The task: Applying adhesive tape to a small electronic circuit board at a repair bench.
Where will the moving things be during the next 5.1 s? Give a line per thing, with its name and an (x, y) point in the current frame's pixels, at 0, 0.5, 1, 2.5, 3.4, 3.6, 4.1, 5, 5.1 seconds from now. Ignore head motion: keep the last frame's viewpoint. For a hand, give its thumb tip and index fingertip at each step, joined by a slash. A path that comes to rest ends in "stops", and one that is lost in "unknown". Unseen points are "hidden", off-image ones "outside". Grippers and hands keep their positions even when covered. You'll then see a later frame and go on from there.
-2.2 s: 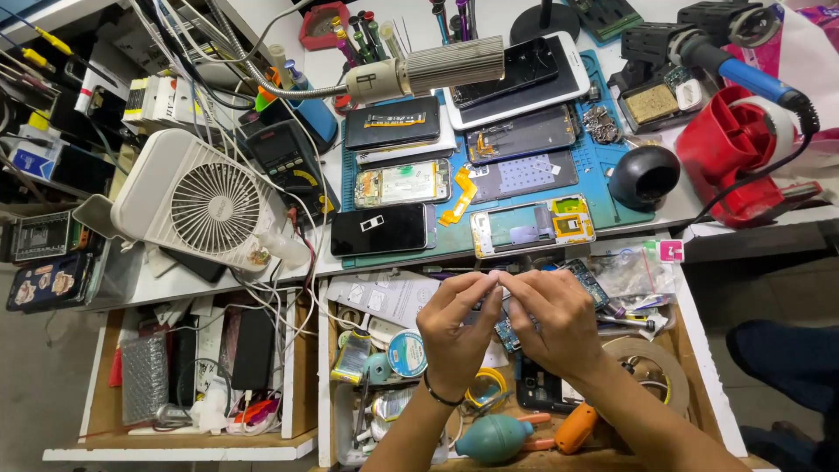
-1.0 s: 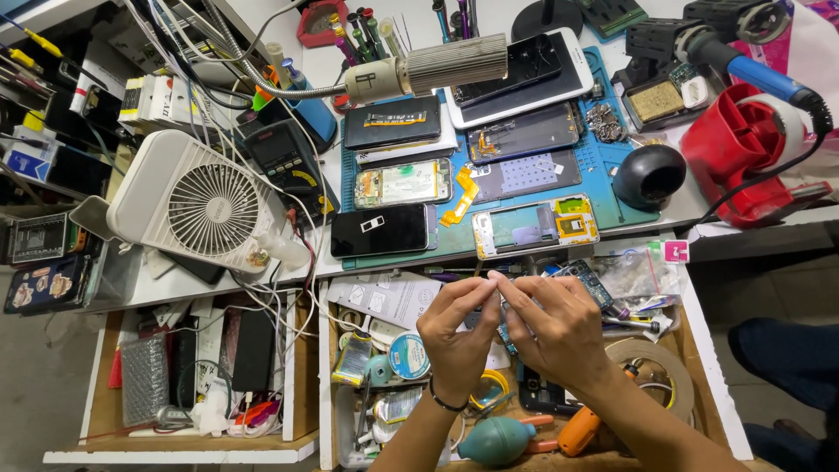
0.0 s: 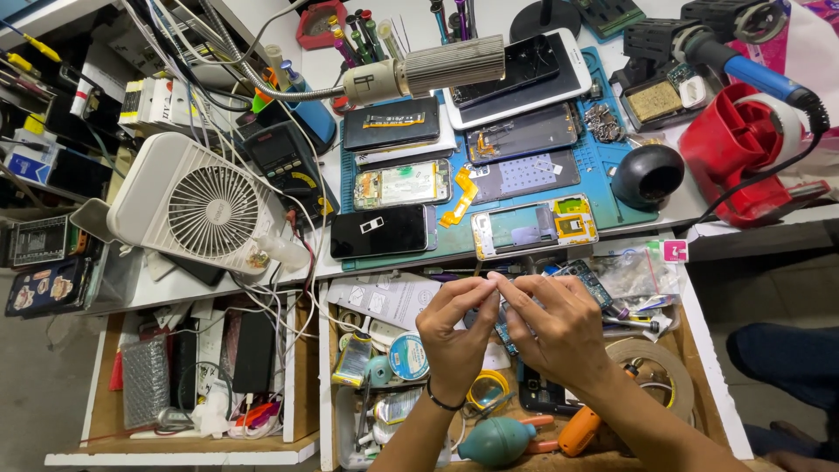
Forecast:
left hand: (496, 293)/(495, 283) (497, 293)/(494, 282) (496, 292)/(495, 284) (499, 291)/(496, 283) (497, 291)/(499, 281) (507, 282)/(507, 270) (496, 289)/(498, 278) (490, 293)/(492, 284) (490, 293)/(492, 284)

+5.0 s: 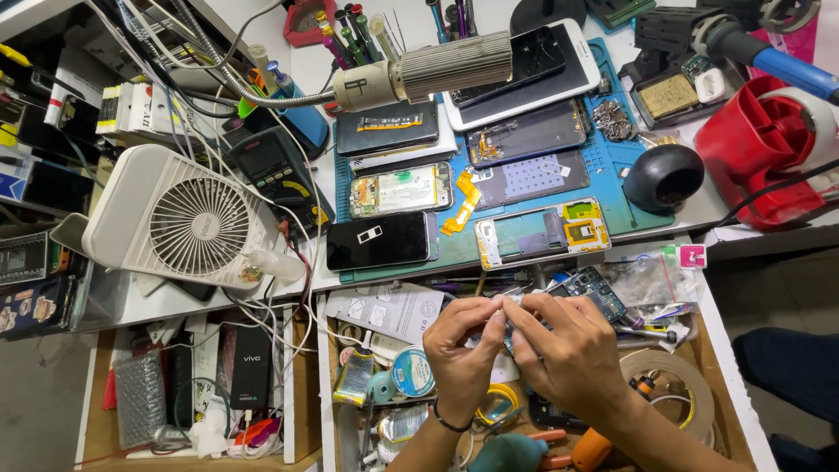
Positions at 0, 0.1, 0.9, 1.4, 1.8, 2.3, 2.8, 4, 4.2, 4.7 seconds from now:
tiny circuit board with tape: (503, 305) (503, 305) (504, 306) (503, 308) (502, 308) (501, 309) (502, 310) (500, 311) (499, 310) (483, 305)
left hand: (500, 314)/(502, 304) (500, 314)/(502, 304) (501, 314)/(503, 306) (500, 314)/(502, 308) (499, 314)/(503, 308) (498, 316)/(502, 310) (498, 316)/(502, 310) (496, 317)/(500, 311) (496, 317)/(500, 311) (487, 308)/(484, 295)
right hand: (517, 331)/(503, 299) (517, 330)/(503, 298) (519, 331)/(503, 299) (516, 331)/(502, 302) (515, 332)/(501, 301) (514, 332)/(500, 300) (515, 331)/(501, 301) (514, 332)/(500, 302) (514, 333)/(500, 303) (526, 321)/(501, 317)

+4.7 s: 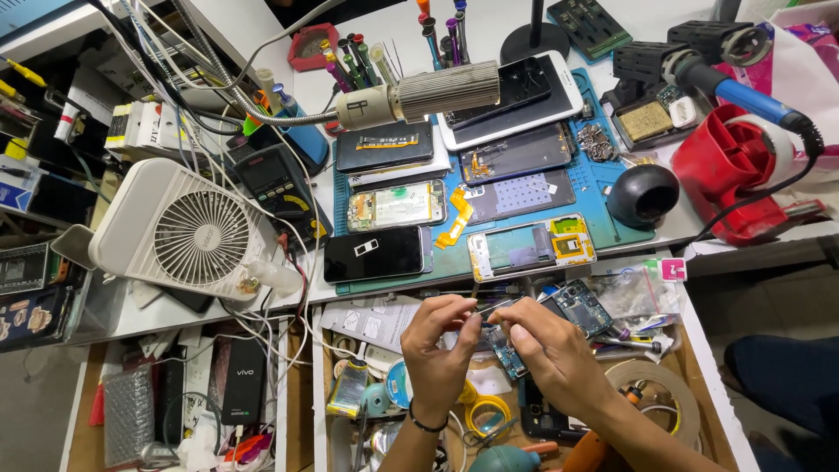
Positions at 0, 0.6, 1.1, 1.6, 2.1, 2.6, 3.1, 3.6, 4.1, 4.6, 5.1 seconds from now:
left hand: (478, 315)/(475, 303) (484, 318)/(487, 309) (486, 322)/(486, 310) (487, 322)/(487, 308) (486, 323)/(486, 311) (490, 321)/(488, 309) (484, 321)/(488, 316) (487, 319)/(491, 313) (488, 321)/(492, 318) (485, 321)/(491, 326) (489, 319)/(493, 318)
right hand: (515, 327)/(492, 325) (504, 332)/(483, 299) (503, 334)/(484, 299) (504, 335)/(485, 300) (504, 335)/(484, 300) (504, 335)/(484, 301) (505, 339)/(484, 303) (507, 336)/(487, 302) (506, 336)/(487, 305) stops

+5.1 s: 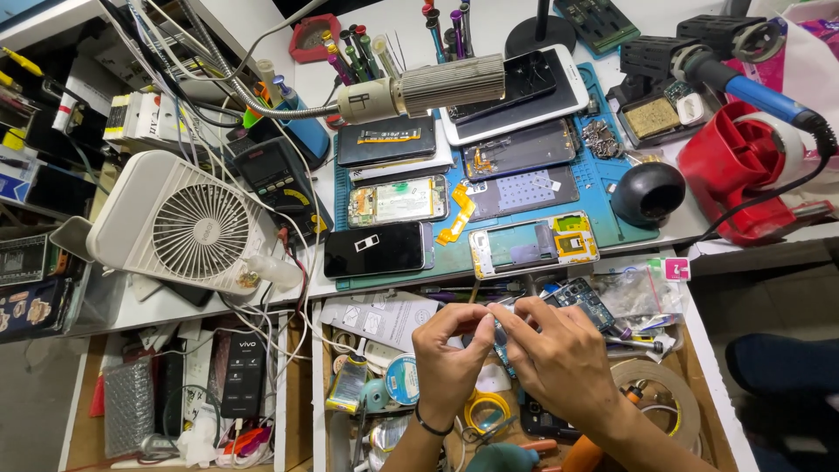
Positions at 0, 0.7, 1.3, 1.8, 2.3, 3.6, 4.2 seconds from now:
metal tweezers: hidden hidden hidden hidden (501, 303) (512, 317) (513, 318)

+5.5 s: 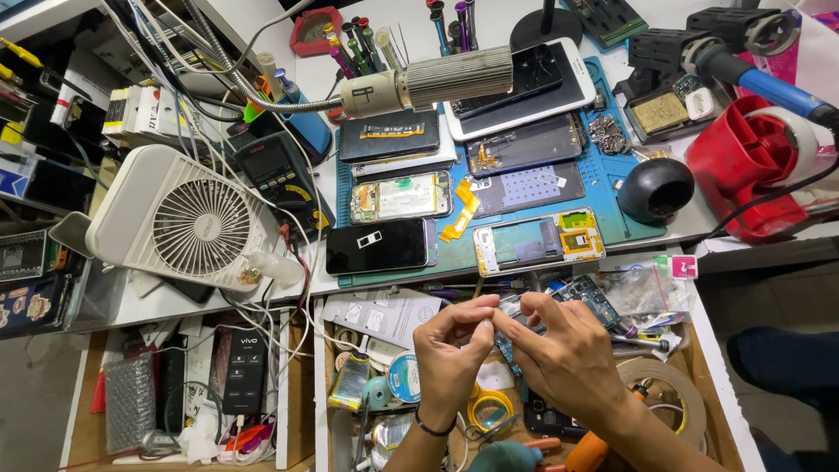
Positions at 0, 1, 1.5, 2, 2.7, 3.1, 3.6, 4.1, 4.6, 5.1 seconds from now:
tiny circuit board with tape: (493, 315) (494, 316) (494, 317) (494, 317) (496, 316) (488, 316) (503, 317) (507, 324) stops
left hand: (488, 321)/(496, 312) (492, 322)/(498, 315) (491, 322)/(498, 317) (488, 321)/(497, 318) (491, 322)/(499, 318) (489, 321)/(493, 297) (503, 323)/(497, 317) (506, 330)/(504, 326) stops
right hand: (511, 334)/(492, 311) (514, 334)/(497, 315) (511, 335)/(496, 316) (513, 336)/(496, 315) (514, 336)/(498, 316) (519, 330)/(494, 313) (522, 332)/(509, 326) stops

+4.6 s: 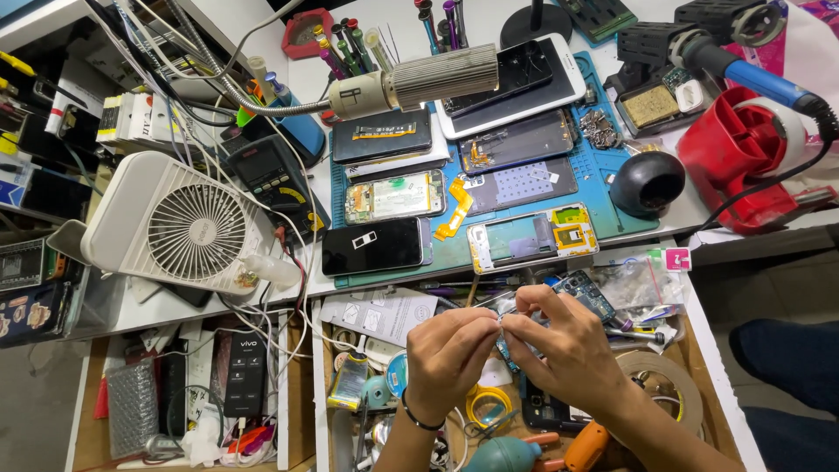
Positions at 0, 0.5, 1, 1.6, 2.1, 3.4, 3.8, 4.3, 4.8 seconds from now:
tiny circuit board with tape: (499, 321) (499, 321) (494, 323) (494, 310) (487, 307) stops
left hand: (497, 329)/(495, 324) (496, 326)/(494, 322) (487, 328)/(490, 324) (491, 319)/(494, 309) (483, 317)/(483, 303) (480, 315)/(485, 317) (486, 316)/(490, 309) (484, 316)/(488, 318) (481, 316)/(488, 318)
right hand: (507, 330)/(507, 326) (506, 330)/(504, 325) (510, 332)/(490, 326) (509, 320)/(487, 294) (499, 326)/(482, 292) (497, 326)/(480, 297) stops

